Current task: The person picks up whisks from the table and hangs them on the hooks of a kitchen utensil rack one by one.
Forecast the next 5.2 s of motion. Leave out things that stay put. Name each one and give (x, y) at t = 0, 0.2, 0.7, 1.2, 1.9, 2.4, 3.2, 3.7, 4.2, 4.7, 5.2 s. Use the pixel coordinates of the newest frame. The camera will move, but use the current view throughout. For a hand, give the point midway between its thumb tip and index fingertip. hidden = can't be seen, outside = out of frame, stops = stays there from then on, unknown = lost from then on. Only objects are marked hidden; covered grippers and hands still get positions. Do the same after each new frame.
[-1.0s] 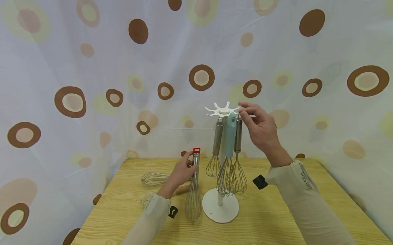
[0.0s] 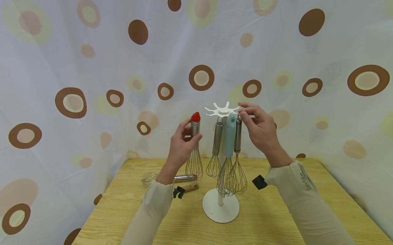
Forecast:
large steel whisk with red cap: (195, 146) (196, 142) (197, 141) (201, 142) (208, 146) (216, 157) stops
wooden-handled whisk: (183, 189) (183, 189) (183, 189) (183, 189) (183, 189) (183, 189) (171, 192) (172, 192) (172, 192) (172, 192) (173, 187)
left hand: (202, 127) (204, 124) (209, 125) (213, 127) (211, 133) (200, 159) (199, 180) (198, 181) (195, 182) (194, 185) (193, 175)

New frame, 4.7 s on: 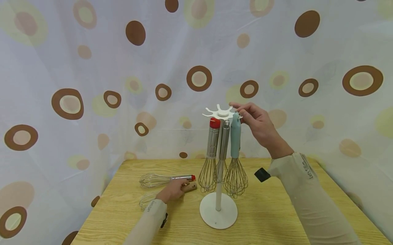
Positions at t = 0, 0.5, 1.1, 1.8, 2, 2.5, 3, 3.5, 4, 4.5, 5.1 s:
wooden-handled whisk: (170, 193) (171, 187) (182, 166) (190, 149) (192, 146) (192, 146) (194, 145) (198, 146) (201, 146) (201, 147) (205, 150)
left hand: (192, 186) (191, 176) (195, 157) (200, 136) (201, 132) (201, 127) (203, 125) (207, 128) (209, 129) (206, 138) (192, 160)

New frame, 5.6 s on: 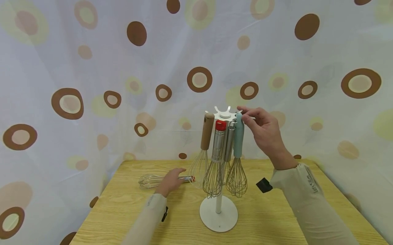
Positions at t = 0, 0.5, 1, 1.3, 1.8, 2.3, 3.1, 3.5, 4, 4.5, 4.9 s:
small steel whisk with red cap: (165, 180) (166, 180) (168, 182) (168, 182) (167, 182) (169, 180) (187, 161) (194, 152) (204, 147) (211, 149) (214, 150)
left hand: (191, 172) (191, 175) (189, 177) (189, 179) (189, 180) (191, 172) (198, 152) (202, 139) (207, 130) (211, 130) (214, 132)

